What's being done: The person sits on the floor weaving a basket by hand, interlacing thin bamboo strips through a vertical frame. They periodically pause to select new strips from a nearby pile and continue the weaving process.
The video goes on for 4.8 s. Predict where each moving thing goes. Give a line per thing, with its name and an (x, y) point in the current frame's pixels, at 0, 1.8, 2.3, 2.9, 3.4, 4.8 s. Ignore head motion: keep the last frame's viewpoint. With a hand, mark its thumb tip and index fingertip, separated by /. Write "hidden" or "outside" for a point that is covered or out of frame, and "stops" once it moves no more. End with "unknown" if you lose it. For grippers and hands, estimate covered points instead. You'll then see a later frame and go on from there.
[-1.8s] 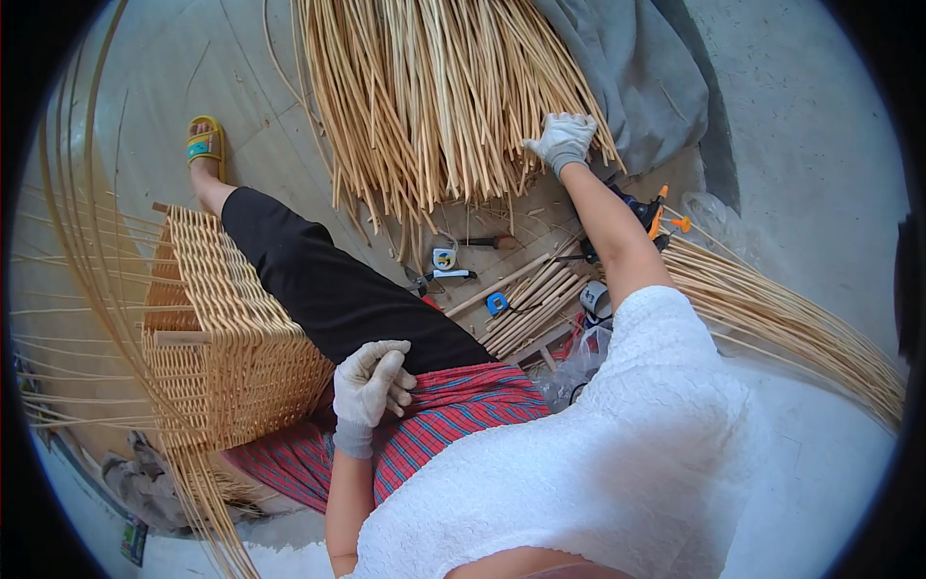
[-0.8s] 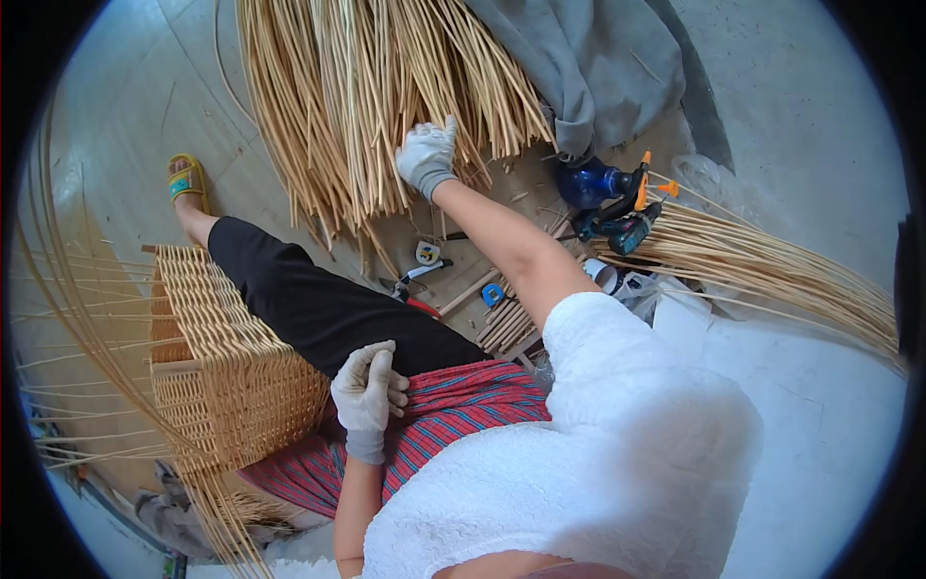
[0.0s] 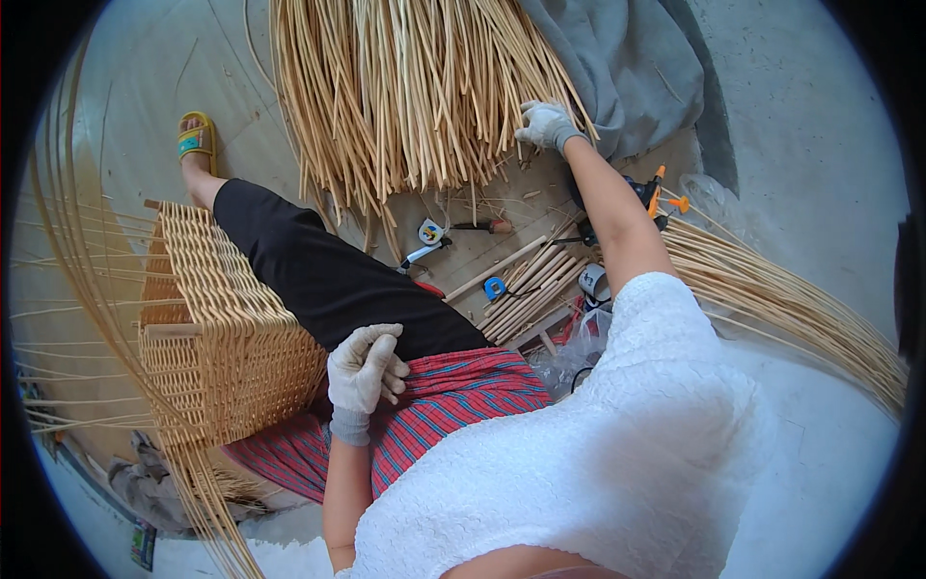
thin bamboo strip: hidden (406, 207) (334, 448) (289, 448) (264, 388) (115, 132)
thin bamboo strip: hidden hidden outside outside (298, 556) (281, 532)
left hand: (386, 336)/(395, 331) (389, 307)/(412, 289) (333, 511)/(329, 497) (258, 468)/(248, 463) (255, 447)/(245, 440) (193, 329)/(216, 319)
right hand: (519, 136)/(528, 124) (494, 198)/(492, 210) (416, 205)/(349, 206) (346, 429)/(310, 406) (252, 419)/(245, 406) (83, 338)/(43, 335)

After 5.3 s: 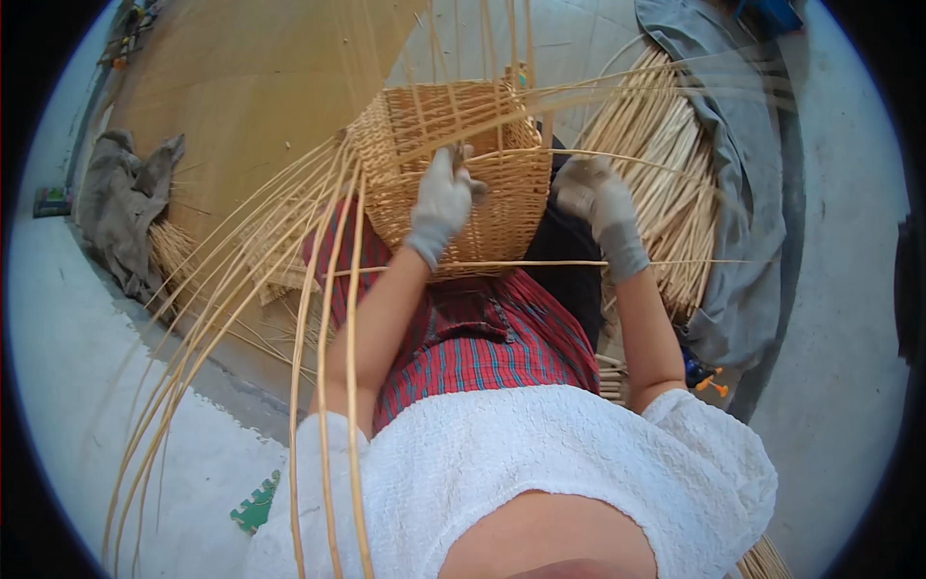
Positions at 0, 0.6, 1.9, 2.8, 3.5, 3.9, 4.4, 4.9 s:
thin bamboo strip: (579, 153) (590, 149) (598, 154) (604, 148) (619, 149) (630, 154) (636, 162) (627, 195)
thin bamboo strip: (535, 263) (535, 263) (614, 200) (561, 197) (547, 186) (596, 191) (596, 191) (610, 172)
left hand: (466, 172)/(466, 152) (394, 101)/(369, 82) (440, 233)/(445, 216) (458, 150)/(453, 150) (463, 143)/(452, 158) (494, 131)/(480, 134) (531, 150)/(501, 115) (542, 190)/(537, 133)
right hand: (579, 171)/(569, 174) (457, 172)/(461, 154) (541, 206)/(520, 198) (542, 146)/(540, 146) (561, 136)/(559, 127) (612, 138)/(625, 130) (619, 68)/(617, 55) (617, 151)/(614, 130)

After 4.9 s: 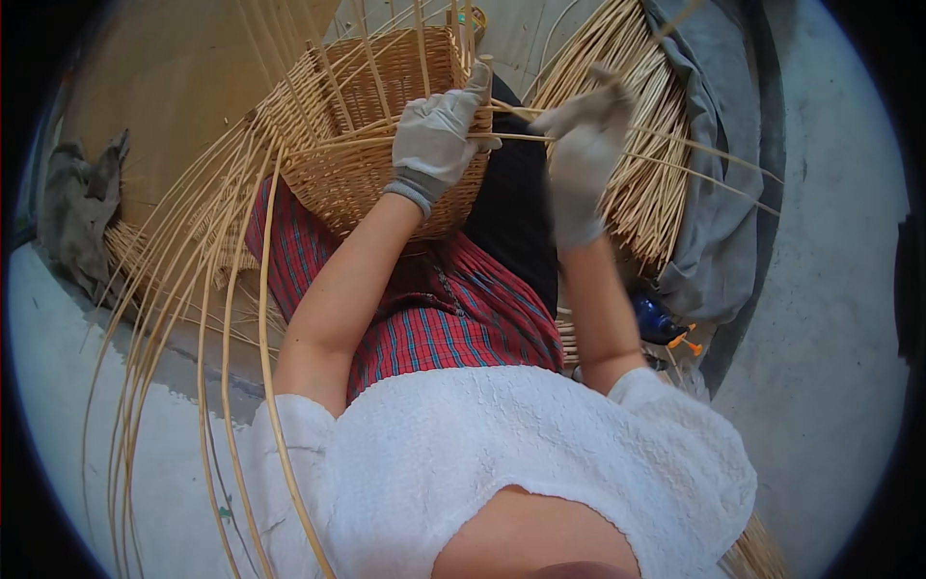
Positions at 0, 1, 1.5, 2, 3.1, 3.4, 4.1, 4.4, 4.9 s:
thin bamboo strip: (586, 142) (523, 107) (542, 104) (538, 104) (538, 104) (538, 104) hidden hidden hidden
thin bamboo strip: (557, 117) (453, 152) (503, 88) (444, 68) (521, 82) (521, 82) hidden hidden hidden
left hand: (486, 140)/(475, 77) (366, 140)/(347, 109) (342, 125)/(347, 124) (342, 118)/(344, 124) (278, 205)/(272, 184) (257, 226)/(248, 183) (312, 169)/(285, 156) (333, 151)/(308, 137) (319, 139)/(303, 129)
right hand: (569, 92)/(565, 67) (461, 88)/(486, 64) (441, 101)/(442, 97) (411, 75)/(418, 36) (386, 184)/(383, 149) (286, 369)/(279, 347) (445, 116)/(436, 98) (441, 107)/(433, 93) (318, 43)/(316, 1)

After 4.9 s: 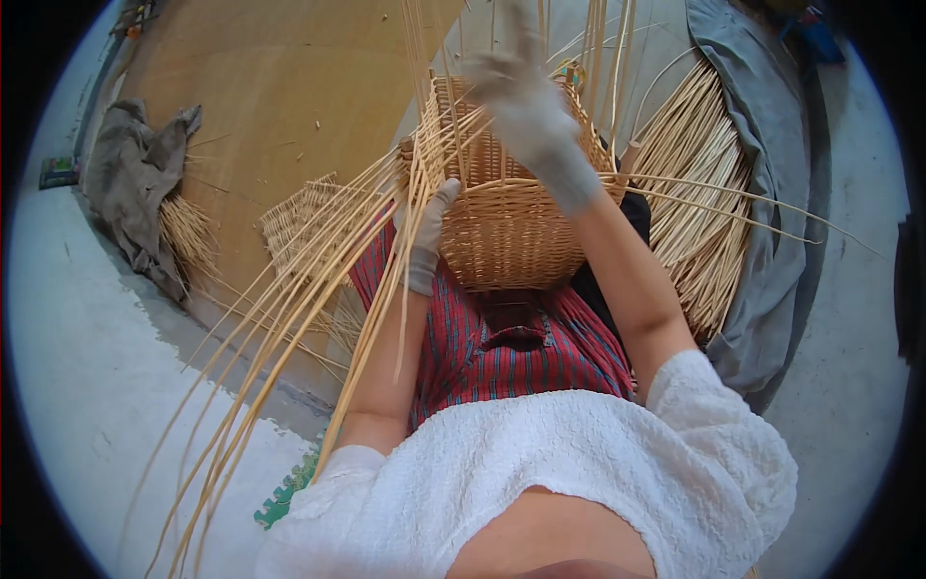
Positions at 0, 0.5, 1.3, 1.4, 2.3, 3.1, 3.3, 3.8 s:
woven wicker basket with upright stakes: (514, 181) (516, 182) (535, 190) (517, 184) (512, 174) (526, 190) (512, 189) (510, 190)
left hand: (458, 176)/(434, 160) (506, 181)/(506, 175) (526, 125)/(505, 103) (570, 160)/(563, 155) (606, 195)/(616, 140) (531, 169)/(532, 160) (622, 126)/(614, 100) (436, 244)/(408, 215)
right hand: (491, 88)/(494, 44) (604, 174)/(605, 169) (670, 176)/(679, 173) (672, 171)/(689, 163) (643, 36)/(636, 40) (609, 168)/(625, 141) (596, 170)/(618, 162) (484, 166)/(521, 122)

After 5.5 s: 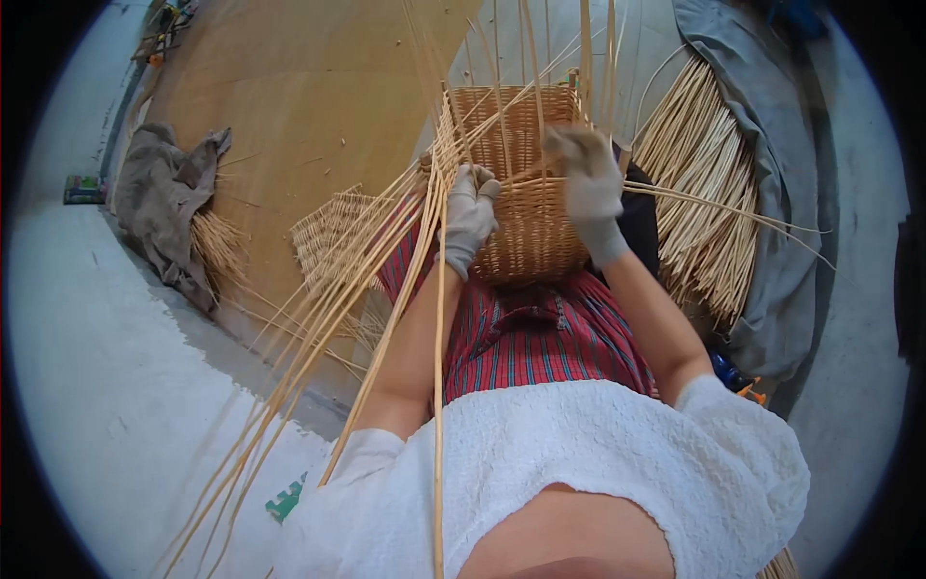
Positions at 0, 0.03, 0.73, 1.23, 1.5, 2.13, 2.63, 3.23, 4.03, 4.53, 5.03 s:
left hand: (491, 178)/(487, 173) (492, 175)/(488, 175) (499, 157)/(481, 158) (560, 165)/(549, 180) (526, 184)/(520, 179) (422, 274)/(407, 252) (442, 257)/(407, 208) (466, 217)/(434, 201) (477, 190)/(443, 172) (456, 190)/(447, 179) (513, 168)/(509, 172)
right hand: (563, 149)/(561, 137) (537, 124)/(535, 106) (630, 171)/(630, 168) (635, 136)/(637, 117) (576, 201)/(592, 152) (406, 365)/(376, 353) (435, 384)/(445, 360) (569, 170)/(564, 159) (509, 142)/(503, 130) (478, 113)/(487, 77) (605, 187)/(603, 177)

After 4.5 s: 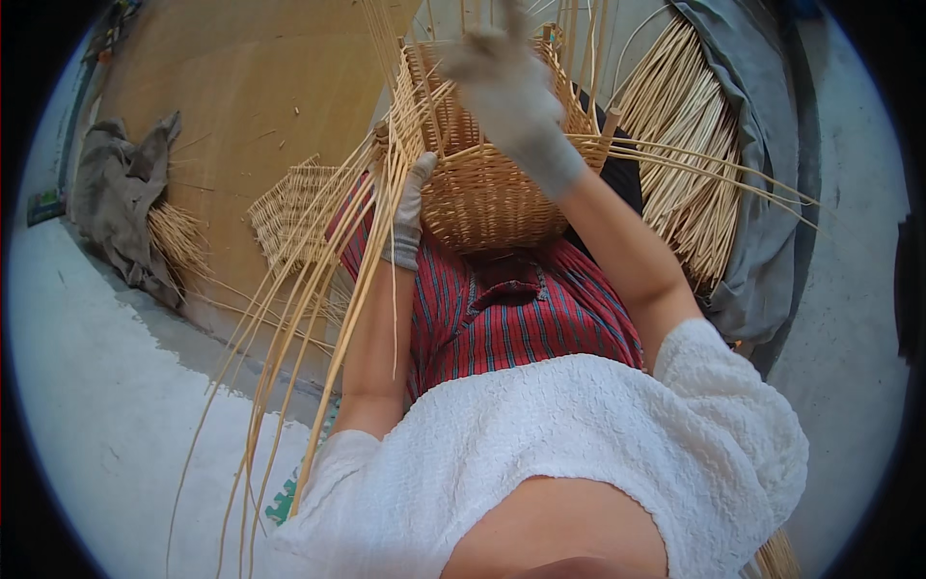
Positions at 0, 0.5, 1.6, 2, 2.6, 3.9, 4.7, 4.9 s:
woven wicker basket with upright stakes: (495, 145) (499, 146) (504, 154) (503, 151) (507, 155) (496, 160) (507, 158) (514, 162)
left hand: (423, 156)/(413, 143) (488, 130)/(482, 134) (554, 170)/(554, 114) (558, 173)/(570, 134) (410, 223)/(396, 206) (484, 121)/(451, 142) (537, 135)/(529, 122) (445, 169)/(430, 156)
right hand: (450, 69)/(461, 28) (591, 151)/(588, 141) (638, 128)/(654, 115) (622, 123)/(625, 105) (403, 327)/(368, 334) (549, 150)/(543, 142) (609, 172)/(615, 143) (563, 156)/(579, 108)

